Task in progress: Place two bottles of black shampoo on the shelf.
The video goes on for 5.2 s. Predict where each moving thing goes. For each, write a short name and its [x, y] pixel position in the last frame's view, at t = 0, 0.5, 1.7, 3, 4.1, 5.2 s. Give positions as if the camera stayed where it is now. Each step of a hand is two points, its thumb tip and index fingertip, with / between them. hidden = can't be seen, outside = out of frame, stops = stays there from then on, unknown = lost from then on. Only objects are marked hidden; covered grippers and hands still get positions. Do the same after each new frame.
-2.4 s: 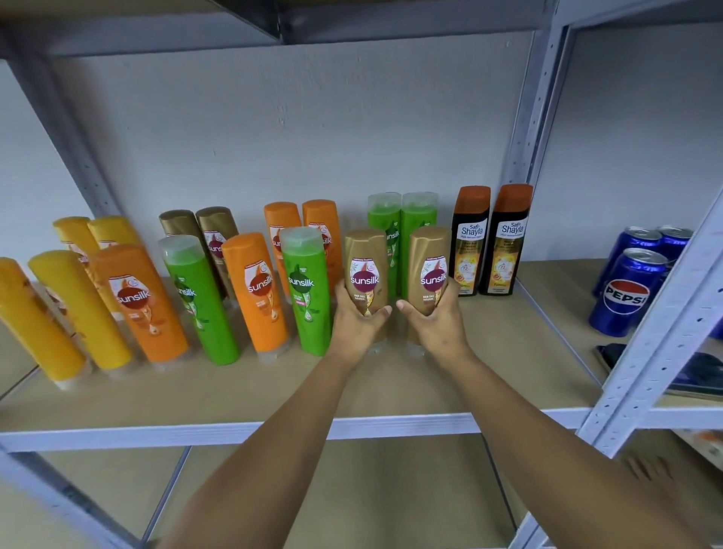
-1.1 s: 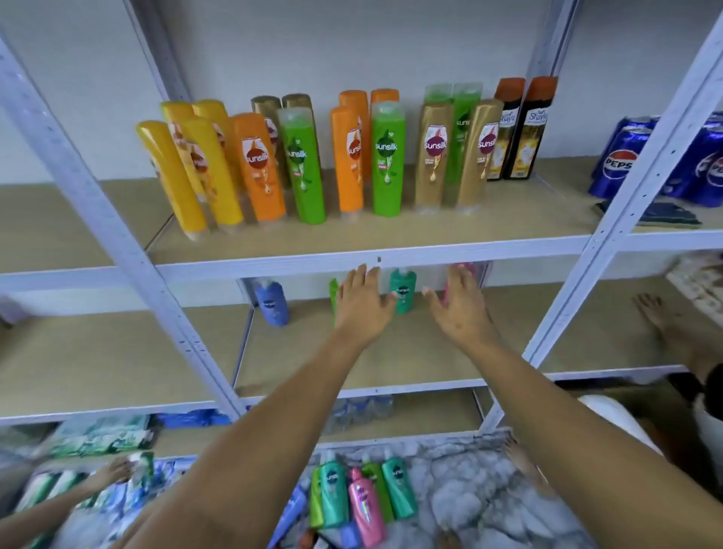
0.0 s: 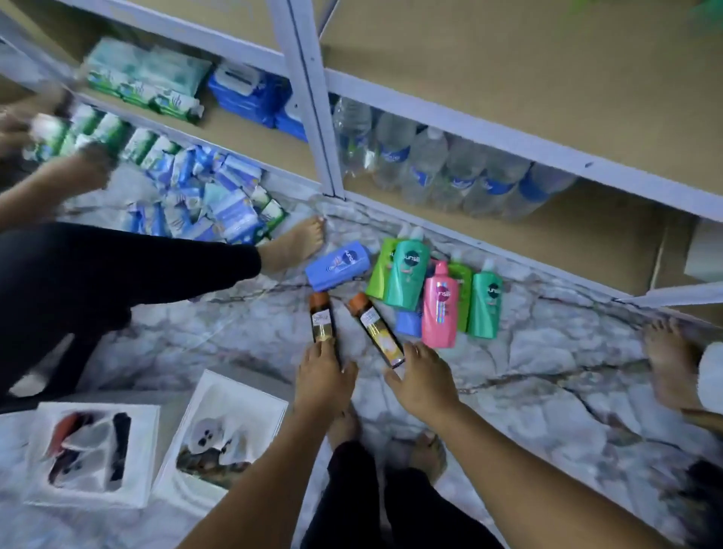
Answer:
black shampoo bottle with orange cap: [322, 325] [323, 323] [340, 323] hidden hidden hidden
black shampoo bottle with orange cap: [377, 331] [368, 318] [415, 338] hidden hidden hidden
left hand: [352, 362]/[332, 345] [339, 350]/[319, 337] [356, 349]/[349, 318] unknown
right hand: [384, 370]/[404, 351] [361, 340]/[380, 322] [396, 338]/[413, 318] unknown

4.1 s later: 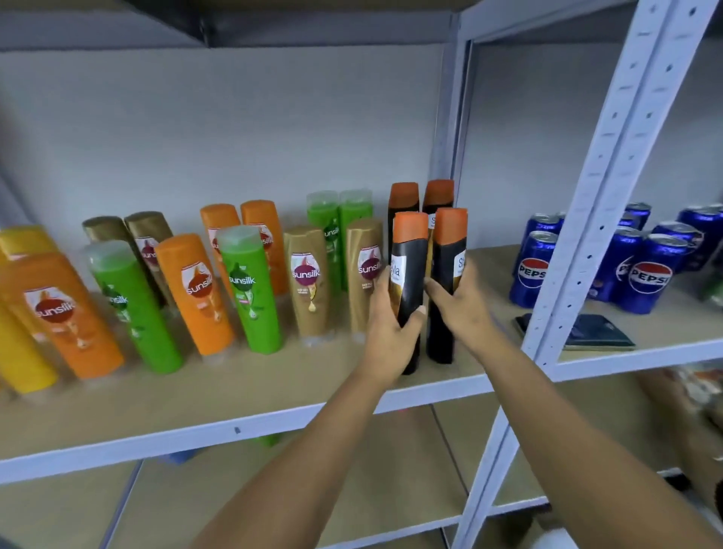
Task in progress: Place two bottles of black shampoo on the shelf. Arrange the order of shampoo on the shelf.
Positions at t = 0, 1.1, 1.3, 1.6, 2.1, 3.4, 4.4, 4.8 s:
black shampoo bottle with orange cap: [407, 290] [420, 262] [420, 262] [420, 261] [422, 265] [374, 289] hidden hidden
black shampoo bottle with orange cap: [446, 283] [453, 260] [453, 260] [453, 260] [453, 261] [410, 283] hidden hidden
yellow Sunsilk bottle: [18, 349] [18, 349] [18, 349] [18, 349] [18, 349] [18, 349] [29, 329] [42, 327]
left hand: [422, 308]/[397, 264] [430, 309]/[402, 275] [428, 309]/[405, 277] [433, 309]/[396, 283] [424, 321]/[395, 285] [70, 384]/[64, 355] outside outside
right hand: [422, 278]/[437, 255] [434, 285]/[451, 251] [434, 289]/[447, 261] [434, 288]/[448, 261] [437, 293]/[451, 263] [108, 377]/[145, 330] outside outside

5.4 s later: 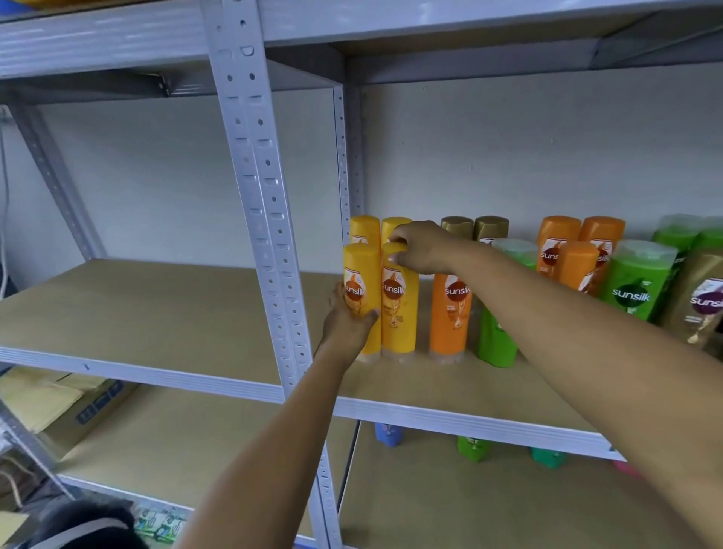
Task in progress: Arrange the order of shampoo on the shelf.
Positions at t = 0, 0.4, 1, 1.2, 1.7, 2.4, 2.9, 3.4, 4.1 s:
yellow Sunsilk bottle: [361, 300] [359, 299] [358, 298] [358, 298] [358, 296] [359, 289] [358, 285] [358, 283] [360, 277]
yellow Sunsilk bottle: [399, 300] [399, 299] [398, 298] [398, 298] [399, 297] [397, 292] [396, 288] [396, 285] [394, 280]
left hand: [380, 304]/[350, 280] [375, 311]/[350, 288] [370, 318]/[351, 297] [368, 320]/[349, 302] [365, 324]/[341, 303] [359, 322]/[347, 308] [367, 308]/[351, 300] stops
right hand: [387, 256]/[388, 243] [388, 256]/[394, 252] [386, 256]/[392, 247] [384, 257]/[393, 244] [386, 331]/[404, 304] [393, 337]/[401, 318] [392, 331]/[400, 315] [387, 322]/[400, 307] [384, 313]/[400, 299]

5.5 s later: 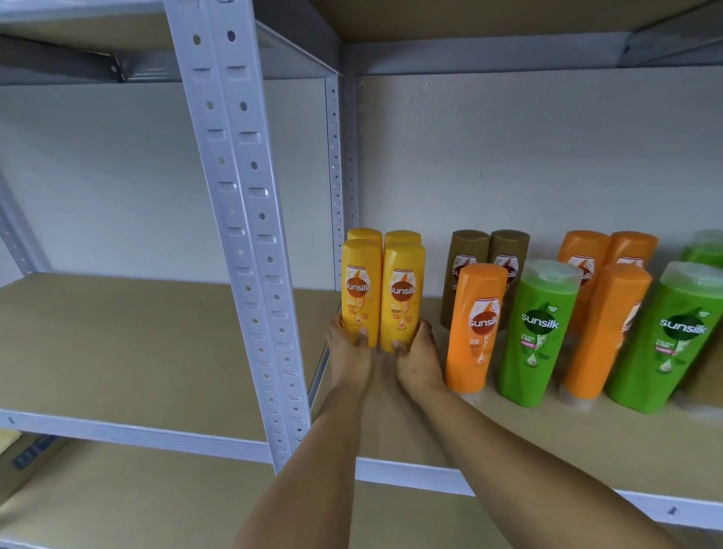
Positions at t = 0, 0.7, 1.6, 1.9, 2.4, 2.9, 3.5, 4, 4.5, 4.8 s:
yellow Sunsilk bottle: [401, 298] [404, 296] [427, 291] stops
orange Sunsilk bottle: [476, 329] [476, 329] [476, 329] [476, 329] [476, 332] [476, 334] [514, 361] [564, 373] [591, 379] [611, 383]
orange Sunsilk bottle: [607, 334] [607, 334] [607, 334] [607, 334] [611, 337] [606, 339] [619, 345] [623, 344] [630, 346] [630, 346]
left hand: [366, 323]/[345, 312] [375, 325]/[354, 313] [427, 423]/[408, 379] [522, 373]/[494, 327] [517, 301]/[490, 254] [506, 296]/[498, 258] [561, 306]/[549, 269] [620, 319]/[602, 277] [653, 324]/[633, 281] [675, 324]/[653, 283]
right hand: [393, 338]/[407, 320] [394, 339]/[406, 326] [494, 448]/[494, 408] [630, 386]/[618, 340] [641, 299]/[624, 242] [629, 297]/[610, 255] [647, 310]/[626, 264] [642, 302]/[623, 257] [692, 313]/[670, 256] [698, 313]/[677, 258]

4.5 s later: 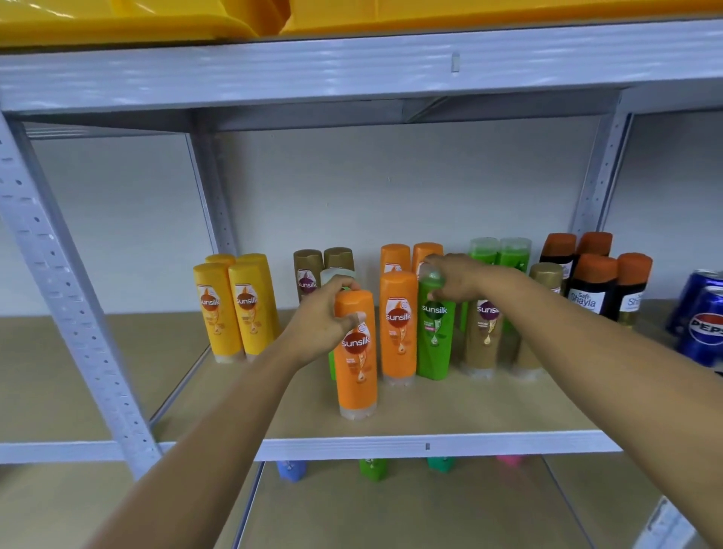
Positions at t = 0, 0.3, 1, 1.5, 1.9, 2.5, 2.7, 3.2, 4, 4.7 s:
orange Sunsilk bottle: [356, 353] [367, 355] [297, 357] [242, 357] [242, 354] [267, 361] [304, 358] [378, 337] [393, 320] [391, 320]
orange Sunsilk bottle: [398, 327] [398, 327] [398, 327] [398, 327] [398, 327] [398, 327] [397, 330] [425, 325] [435, 315] [436, 314]
green Sunsilk bottle: [436, 323] [435, 324] [389, 341] [293, 334] [293, 331] [294, 325] stops
left hand: [364, 307]/[358, 279] [375, 306]/[367, 279] [301, 310]/[296, 284] [244, 313]/[241, 290] [244, 314]/[237, 286] [272, 323]/[257, 291] [310, 319]/[292, 286] [388, 297]/[364, 266] [402, 288]/[383, 262] [408, 358]/[383, 329]
right hand: [426, 298]/[422, 259] [427, 298]/[424, 260] [376, 305]/[371, 269] [278, 307]/[276, 279] [277, 301]/[280, 274] [344, 286]/[345, 260] [386, 294]/[382, 265] [425, 291]/[411, 265] [433, 278]/[419, 258] [423, 349]/[445, 322]

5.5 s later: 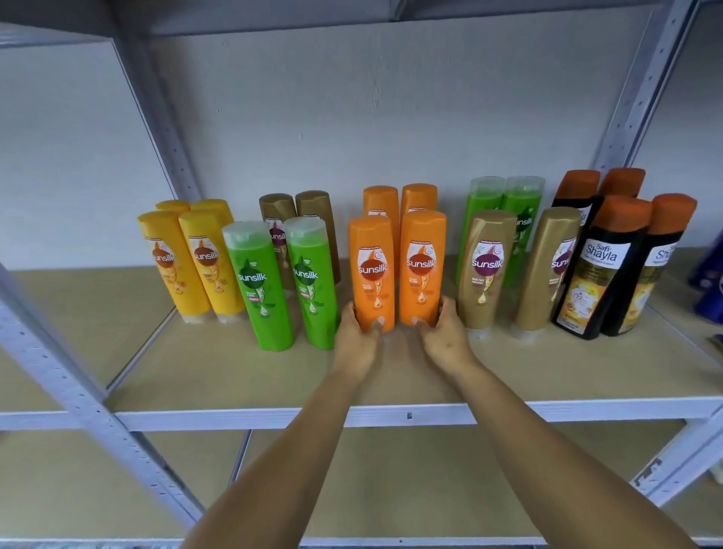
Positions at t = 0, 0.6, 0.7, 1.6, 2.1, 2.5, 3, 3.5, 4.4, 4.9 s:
green Sunsilk bottle: [313, 283] [313, 283] [313, 283] [309, 286] [317, 284] [322, 298] [451, 316] [598, 315] [643, 303] [669, 305]
green Sunsilk bottle: [260, 285] [260, 285] [260, 285] [253, 288] [262, 287] [270, 300] [389, 318] [539, 317] [589, 306] [599, 307]
left hand: [383, 315]/[364, 297] [383, 317]/[365, 296] [382, 324]/[361, 298] [252, 297]/[232, 269] [266, 296]/[255, 272] [277, 304]/[266, 282] [402, 328]/[384, 303] [555, 324]/[527, 294] [605, 316]/[572, 286] [566, 271]/[547, 238]
right hand: [411, 314]/[430, 295] [412, 317]/[424, 297] [412, 323]/[423, 300] [302, 300]/[327, 274] [297, 290]/[317, 270] [306, 304]/[323, 277] [440, 324]/[451, 296] [585, 320]/[591, 291] [625, 313]/[626, 282] [680, 256]/[699, 203]

